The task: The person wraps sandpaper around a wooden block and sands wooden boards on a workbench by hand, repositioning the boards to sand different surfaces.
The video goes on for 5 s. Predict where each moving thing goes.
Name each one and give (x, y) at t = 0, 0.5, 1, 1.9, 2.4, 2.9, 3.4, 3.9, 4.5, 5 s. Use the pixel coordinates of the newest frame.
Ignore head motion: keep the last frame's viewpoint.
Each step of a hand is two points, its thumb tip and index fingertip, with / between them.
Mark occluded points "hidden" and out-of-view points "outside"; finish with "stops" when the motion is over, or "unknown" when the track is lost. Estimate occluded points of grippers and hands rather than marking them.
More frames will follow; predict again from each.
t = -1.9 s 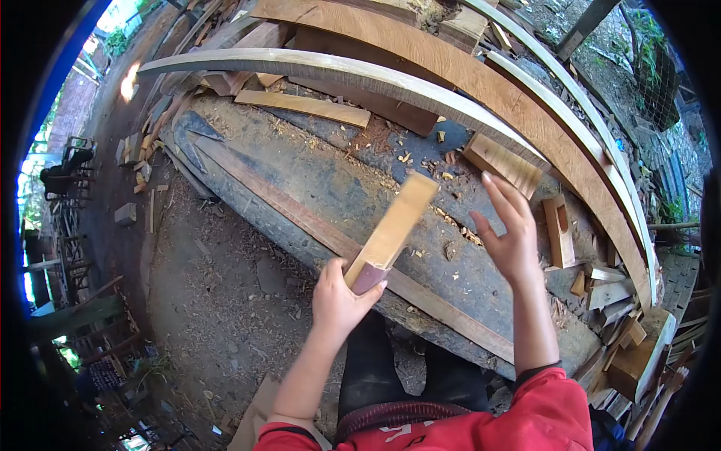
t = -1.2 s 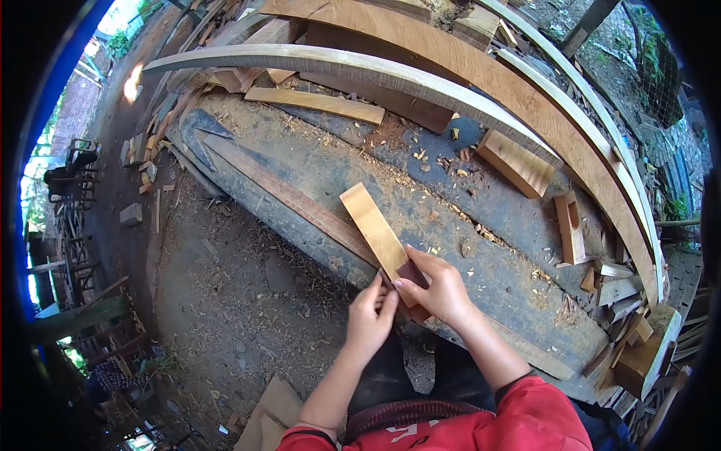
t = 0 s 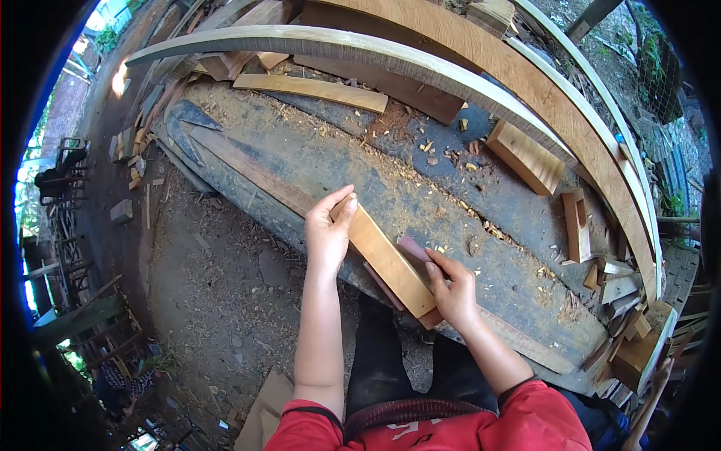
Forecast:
light wooden sanding block: (386, 258) (379, 249) (385, 258) (389, 242) (388, 234) (387, 272) (276, 190) (267, 183) (344, 238) (197, 141)
reddish-brown sandpaper: (413, 251) (404, 254) (421, 253) (404, 263) (401, 264) hidden hidden hidden hidden hidden
left hand: (355, 201)/(352, 186) (352, 261)/(314, 245) (388, 283)/(352, 251) (377, 275)/(362, 250) (385, 280)/(351, 233) (452, 332)/(444, 288) (295, 210)/(298, 198) (274, 179)/(234, 161) (357, 238)/(307, 220) (205, 137)/(169, 130)
right hand: (430, 266)/(429, 252) (398, 292)/(419, 248) (432, 258)/(435, 243) (401, 307)/(408, 270) (387, 315)/(405, 268) (427, 332)/(421, 310) (314, 245)/(302, 223) (299, 244)/(289, 219) (390, 296)/(381, 274) (228, 191)/(216, 171)

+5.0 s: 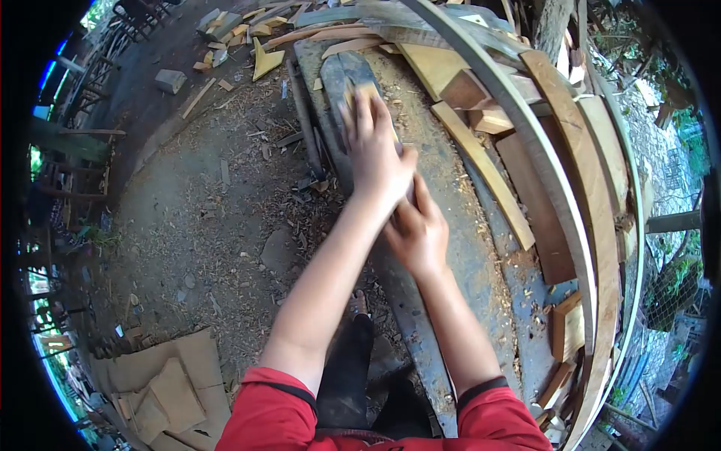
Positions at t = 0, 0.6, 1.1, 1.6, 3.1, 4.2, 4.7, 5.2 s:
light wooden sanding block: (375, 130) (469, 376) (363, 131) (469, 365) (459, 363) (466, 376) (362, 145) (454, 332)
left hand: (404, 146)/(376, 97) (486, 390)/(482, 364) (385, 139)/(361, 101) (486, 380)/(483, 350) (478, 378)/(472, 348) (484, 389)/(473, 363) (382, 146)/(352, 112) (474, 349)/(465, 318)
right hand: (387, 222)/(393, 194) (457, 420)/(467, 408) (376, 205)/(379, 184) (453, 416)/(463, 402) (450, 410)/(460, 397) (460, 422)/(467, 411) (374, 211)/(376, 187) (448, 389)/(457, 373)

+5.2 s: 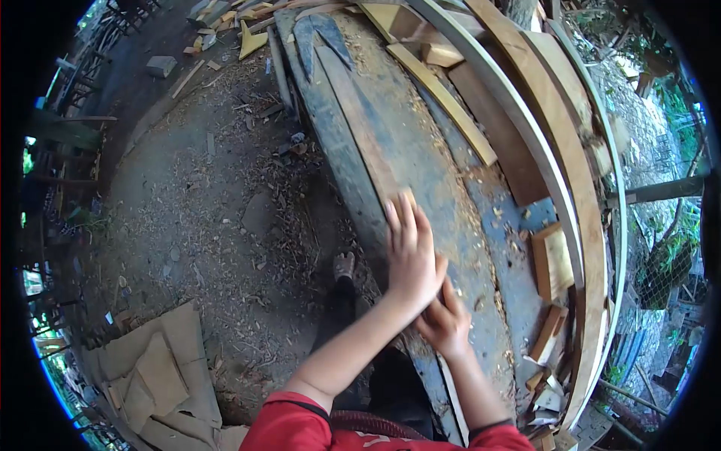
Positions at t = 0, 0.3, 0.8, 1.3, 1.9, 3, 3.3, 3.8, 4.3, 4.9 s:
light wooden sanding block: (413, 235) (431, 301) (318, 52) (430, 266) (365, 84) (410, 248) (320, 76) (389, 203) (406, 232) (292, 30)
left hand: (438, 253)/(420, 207) (450, 313)/(437, 277) (337, 61)/(312, 35) (452, 290)/(432, 242) (388, 103)/(359, 65) (439, 270)/(412, 224) (345, 93)/(316, 59) (420, 233)/(389, 177) (438, 259)/(419, 209) (332, 46)/(298, 8)
right hand: (417, 314)/(424, 289) (426, 362)/(437, 343) (326, 104)/(330, 80) (424, 339)/(435, 319) (378, 144)/(383, 140) (416, 325)/(423, 300) (335, 137)/(333, 113) (399, 296)/(403, 271) (415, 311)/(418, 292) (321, 104)/(319, 66)

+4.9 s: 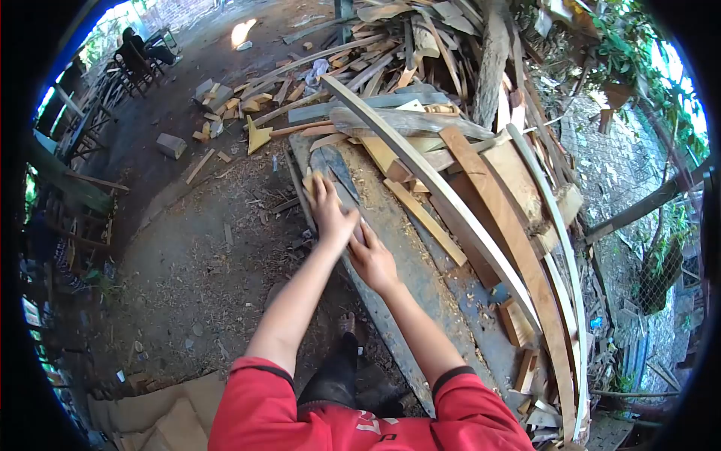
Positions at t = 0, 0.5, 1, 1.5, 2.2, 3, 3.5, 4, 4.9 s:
light wooden sanding block: (326, 200) (429, 352) (328, 187) (415, 337) (333, 202) (420, 342) (331, 185) (414, 337) (340, 182)
left hand: (352, 209)/(326, 178) (449, 364)/(432, 336) (351, 192)/(325, 169) (434, 349)/(416, 321) (354, 210)/(330, 187) (439, 354)/(424, 328) (354, 192)/(333, 168) (435, 348)/(416, 319) (363, 195)/(337, 159)
right hand: (352, 256)/(349, 232) (433, 396)/(440, 378) (348, 233)/(347, 210) (419, 386)/(428, 366) (355, 243)/(356, 223) (425, 386)/(431, 370) (350, 230)/(348, 209) (423, 381)/(428, 365) (360, 234)/(360, 213)

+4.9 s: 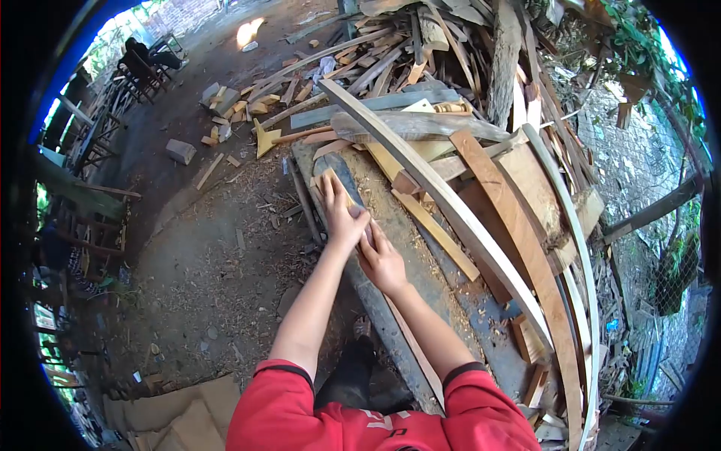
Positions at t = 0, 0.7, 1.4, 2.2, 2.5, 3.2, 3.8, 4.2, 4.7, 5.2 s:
light wooden sanding block: (340, 200) (391, 306) (400, 341) (329, 198) (345, 246) (382, 283) (388, 295) (424, 352) (346, 185) (438, 366)
left hand: (365, 212)/(335, 175) (416, 320)/(392, 291) (425, 354)/(402, 326) (352, 203)/(320, 173) (372, 257)/(335, 224) (404, 294)/(378, 266) (413, 313)/(381, 286) (443, 369)/(420, 348) (367, 200)/(339, 176) (456, 379)/(435, 361)
right hand: (363, 255)/(362, 232) (406, 356)/(408, 342) (411, 389)/(413, 374) (349, 241)/(348, 223) (370, 300)/(369, 281) (401, 332)/(402, 315) (401, 353)/(405, 338) (426, 397)/(433, 381) (360, 242)/(362, 224) (441, 412)/(445, 400)

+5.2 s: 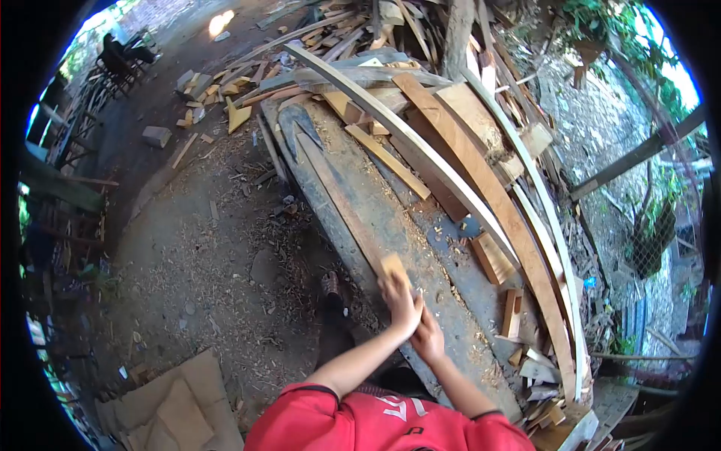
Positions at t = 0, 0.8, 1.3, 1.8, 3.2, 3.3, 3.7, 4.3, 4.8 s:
light wooden sanding block: (399, 278) (292, 128) (398, 298) (311, 153) (292, 127) (307, 141) (395, 286) (306, 141) (361, 244)
left hand: (421, 295)/(395, 272) (317, 137)/(288, 122) (420, 312)/(396, 288) (332, 165)/(310, 144) (313, 138)/(290, 120) (329, 155)/(307, 133) (417, 304)/(393, 278) (322, 149)/(304, 132) (385, 258)/(359, 234)
right hand: (410, 332)/(411, 317) (313, 169)/(312, 159) (409, 345)/(410, 331) (326, 195)/(327, 184) (309, 167)/(309, 155) (325, 190)/(325, 176) (406, 340)/(406, 324) (318, 178)/(317, 168) (377, 295)/(377, 282)

